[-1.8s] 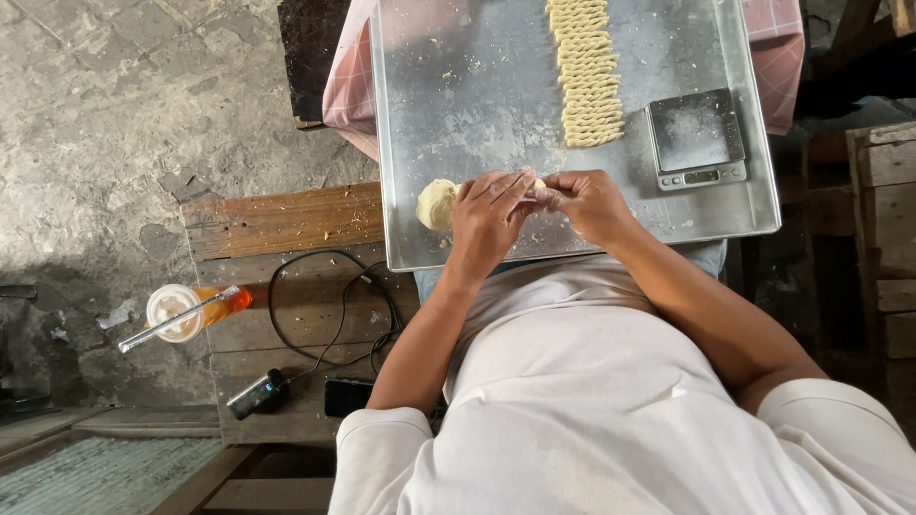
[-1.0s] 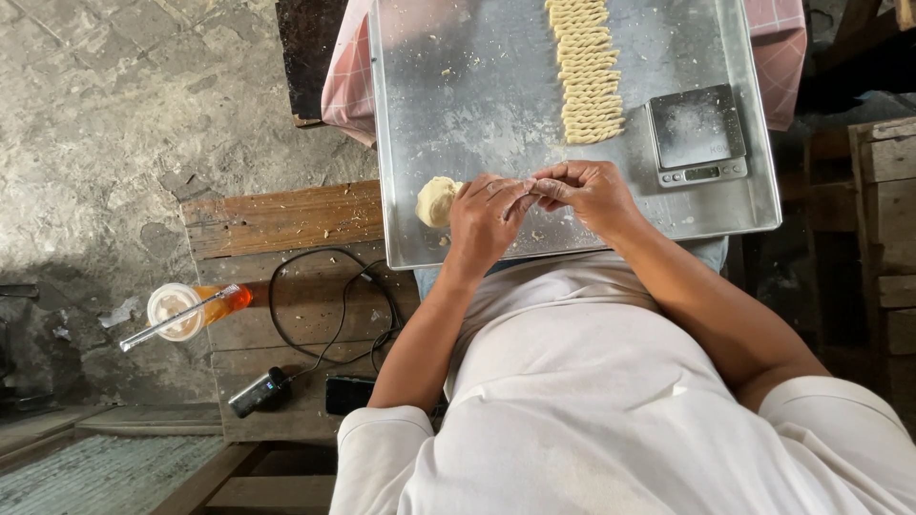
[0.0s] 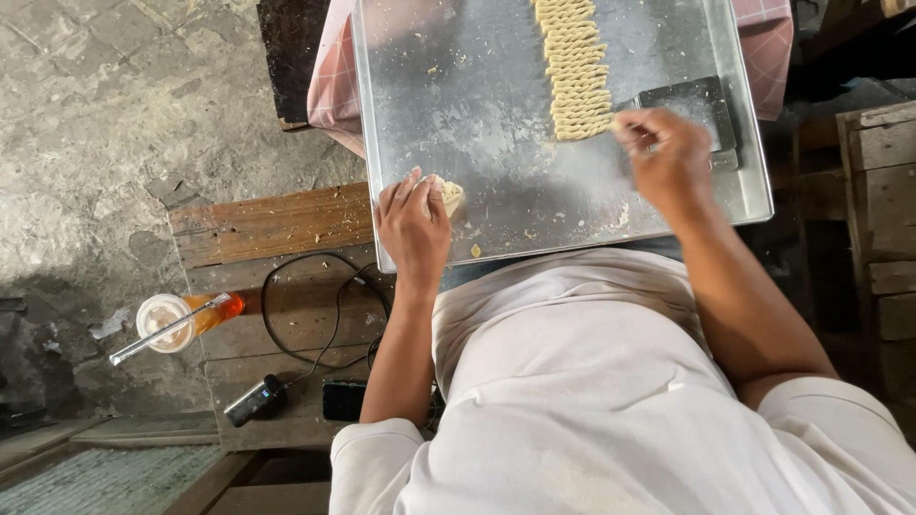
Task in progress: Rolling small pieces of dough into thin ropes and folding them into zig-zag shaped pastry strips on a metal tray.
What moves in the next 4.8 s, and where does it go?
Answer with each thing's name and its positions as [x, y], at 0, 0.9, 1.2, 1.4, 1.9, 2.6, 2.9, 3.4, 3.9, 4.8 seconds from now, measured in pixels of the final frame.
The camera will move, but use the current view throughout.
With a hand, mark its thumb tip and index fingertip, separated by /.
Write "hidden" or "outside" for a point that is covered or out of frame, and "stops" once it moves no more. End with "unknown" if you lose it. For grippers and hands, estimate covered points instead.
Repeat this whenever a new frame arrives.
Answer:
small dough piece: [618, 126] [681, 123] [680, 124] [681, 123] [589, 168] [560, 186] [557, 190] [561, 198] [683, 113] [687, 127]
left hand: [433, 183]/[430, 182] [445, 196]/[443, 195] [442, 191]/[445, 207] [443, 190]/[431, 180] [558, 197]/[560, 185] [551, 193]/[549, 184] [548, 195]/[546, 188] [555, 204]/[555, 200] [439, 189]/[438, 183] [523, 204]/[532, 203]
right hand: [615, 131]/[617, 119] [694, 129]/[688, 120] [708, 129]/[686, 119] [691, 133]/[688, 117] [578, 177]/[595, 159] [563, 182]/[567, 171] [559, 186]/[565, 177] [555, 202]/[565, 184] [695, 116]/[683, 102] [696, 128]/[691, 120]

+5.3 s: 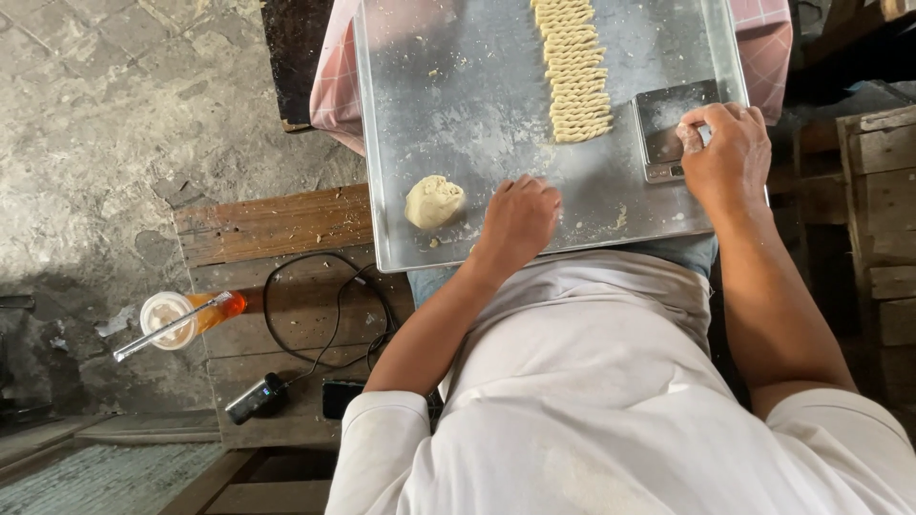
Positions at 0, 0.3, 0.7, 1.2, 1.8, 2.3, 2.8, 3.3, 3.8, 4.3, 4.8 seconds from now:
small dough piece: [683, 130] [662, 138] [527, 163] hidden hidden hidden hidden hidden hidden [497, 151] hidden
left hand: [553, 205]/[547, 214] [453, 191]/[449, 197] [432, 196]/[436, 162] [435, 191]/[441, 178] [435, 192]/[429, 183] [443, 193]/[422, 190] [440, 195]/[425, 192] [439, 190]/[426, 189] [436, 192]/[425, 185] [431, 181]/[425, 187] [425, 178]/[417, 164]
right hand: [688, 132]/[686, 128] [660, 140]/[662, 133] [532, 164]/[526, 166] [452, 169]/[450, 110] [482, 227]/[485, 165] [443, 172]/[448, 108] [438, 178]/[441, 116] [477, 216]/[472, 158] [465, 191]/[459, 140] [455, 80]/[449, 72] [461, 191]/[473, 126]

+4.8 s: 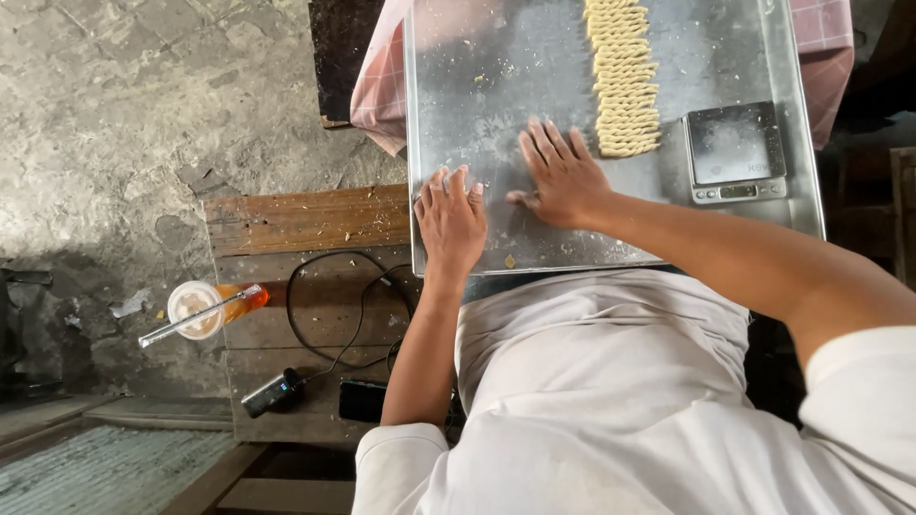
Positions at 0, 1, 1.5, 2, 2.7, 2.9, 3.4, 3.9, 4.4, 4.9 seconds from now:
small dough piece: hidden hidden [538, 163] [540, 164] [546, 152] [551, 156] [559, 169] [567, 182] [574, 186] [562, 189]
left hand: [474, 186]/[464, 171] [475, 186]/[457, 162] [489, 180]/[482, 157] [530, 206]/[531, 164] [530, 191]/[536, 150] [540, 199]/[540, 165] [546, 222]/[548, 182] [554, 224]/[553, 189] [550, 218]/[555, 189] [561, 227]/[553, 189]
right hand: [507, 201]/[523, 136] [484, 150]/[492, 101] [507, 97]/[501, 73] [557, 199]/[541, 156] [550, 184]/[550, 143] [560, 202]/[557, 162] [562, 218]/[562, 175] [577, 227]/[578, 184] [585, 220]/[589, 182] [567, 223]/[568, 185]

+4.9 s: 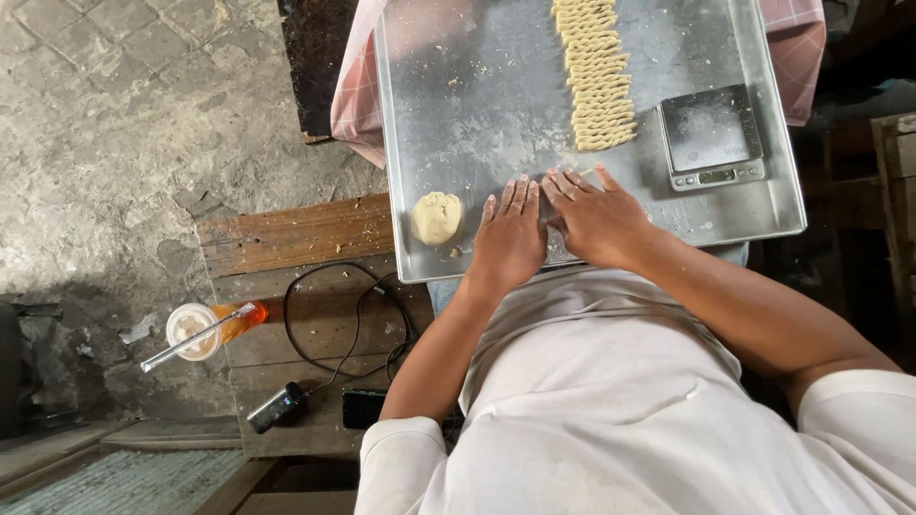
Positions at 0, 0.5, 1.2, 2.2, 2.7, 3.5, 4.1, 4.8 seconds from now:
small dough piece: [541, 187] [548, 182] [556, 188] [563, 184] [568, 183] [554, 180] [564, 182] [577, 184]
left hand: [543, 225]/[533, 188] [541, 215]/[535, 179] [537, 225]/[525, 191] [557, 222]/[549, 188] [559, 218]/[550, 184] [547, 220]/[542, 184] [548, 220]/[544, 187] [563, 217]/[553, 184]
right hand: [549, 221]/[547, 183] [555, 210]/[556, 174] [580, 214]/[580, 177] [565, 216]/[573, 177] [575, 215]/[585, 175] [553, 214]/[559, 174] [573, 219]/[584, 181] [592, 217]/[599, 180]

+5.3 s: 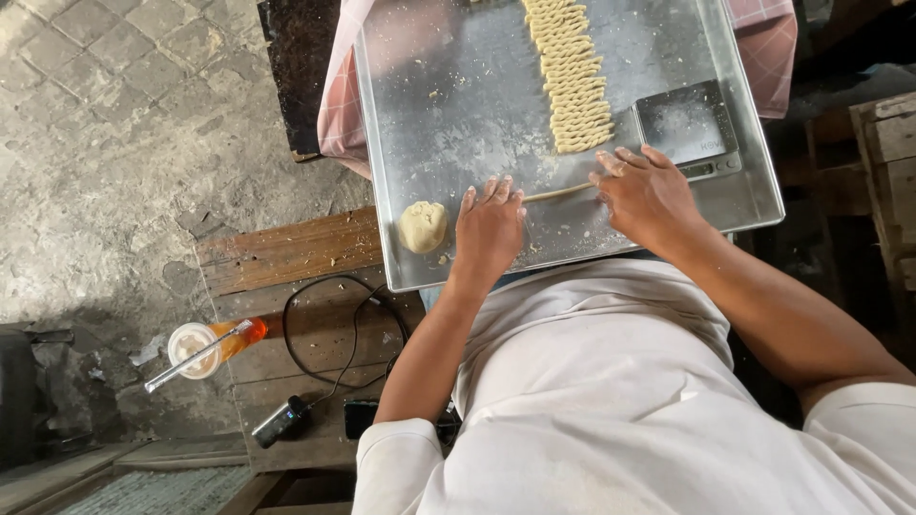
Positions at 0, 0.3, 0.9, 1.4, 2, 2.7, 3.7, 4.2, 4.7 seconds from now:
small dough piece: [558, 192] [561, 197] [553, 198] [555, 198] [570, 203] [569, 213] [563, 214] [560, 208] [558, 209]
left hand: [520, 212]/[519, 194] [518, 214]/[517, 205] [520, 216]/[530, 195] [551, 215]/[543, 181] [559, 201]/[569, 193] [554, 221]/[550, 221] [548, 214]/[546, 216] [540, 212]/[539, 212] [540, 212]/[537, 205]
right hand: [596, 195]/[595, 185] [603, 192]/[603, 194] [586, 216]/[581, 207] [565, 223]/[563, 212] [592, 217]/[582, 208] [594, 213]/[587, 209] [584, 204]/[594, 223] [582, 199]/[595, 209] [577, 201]/[588, 200]

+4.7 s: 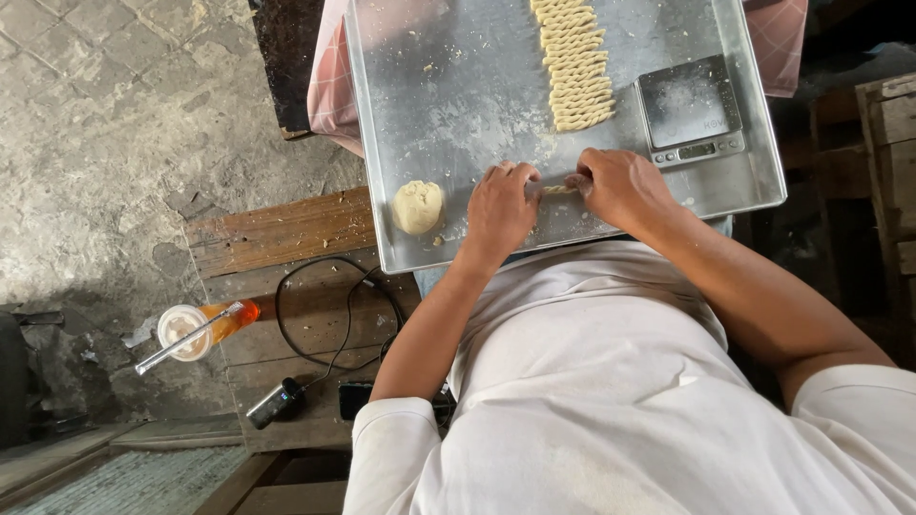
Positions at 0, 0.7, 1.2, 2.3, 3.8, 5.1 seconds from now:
small dough piece: [557, 189] [557, 190] [554, 192] [524, 106] [501, 68] [493, 17]
large dough ball: [417, 206] [417, 206] [417, 206] [417, 206] [417, 206] [430, 231]
left hand: [538, 192]/[535, 185] [536, 197]/[535, 198] [537, 198]/[534, 197] [497, 105]/[500, 112] [479, 78]/[473, 71] [440, 234]/[435, 224]
right hand: [576, 181]/[587, 181] [596, 203]/[592, 204] [598, 195]/[592, 195] [562, 108]/[551, 112] [534, 71]/[533, 76] [548, 290]/[559, 285]

